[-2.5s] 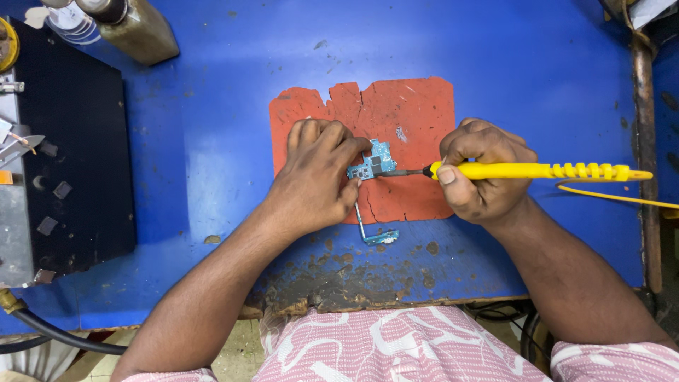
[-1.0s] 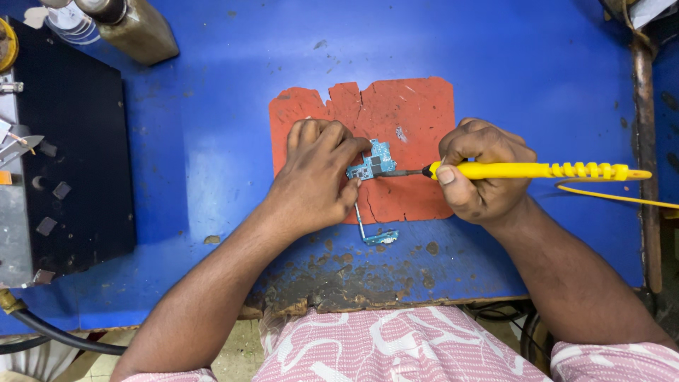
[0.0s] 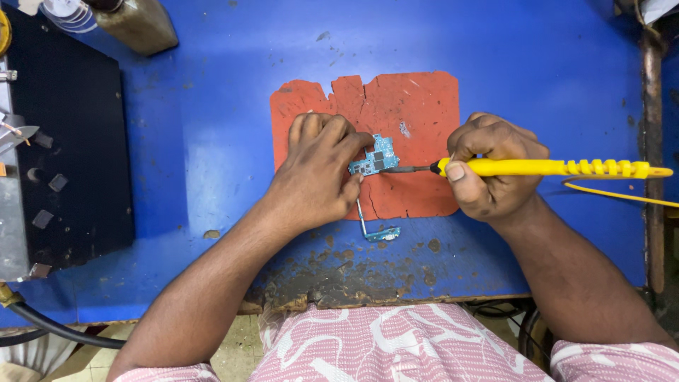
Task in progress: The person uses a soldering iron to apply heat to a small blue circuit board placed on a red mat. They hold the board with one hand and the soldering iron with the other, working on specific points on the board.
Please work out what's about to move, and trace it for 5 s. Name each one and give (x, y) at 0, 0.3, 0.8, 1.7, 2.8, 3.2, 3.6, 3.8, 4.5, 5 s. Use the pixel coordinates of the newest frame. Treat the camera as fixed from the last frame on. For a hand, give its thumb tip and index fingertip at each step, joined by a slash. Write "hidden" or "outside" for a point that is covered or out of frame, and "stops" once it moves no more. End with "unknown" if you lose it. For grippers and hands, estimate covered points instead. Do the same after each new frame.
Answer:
yellow soldering iron: (515, 167) (511, 168) (508, 170) (502, 167) (498, 166) stops
right hand: (450, 153)/(464, 152) (447, 155)/(462, 154) (447, 156)/(459, 155) (442, 155)/(457, 155) (439, 155)/(454, 154) stops

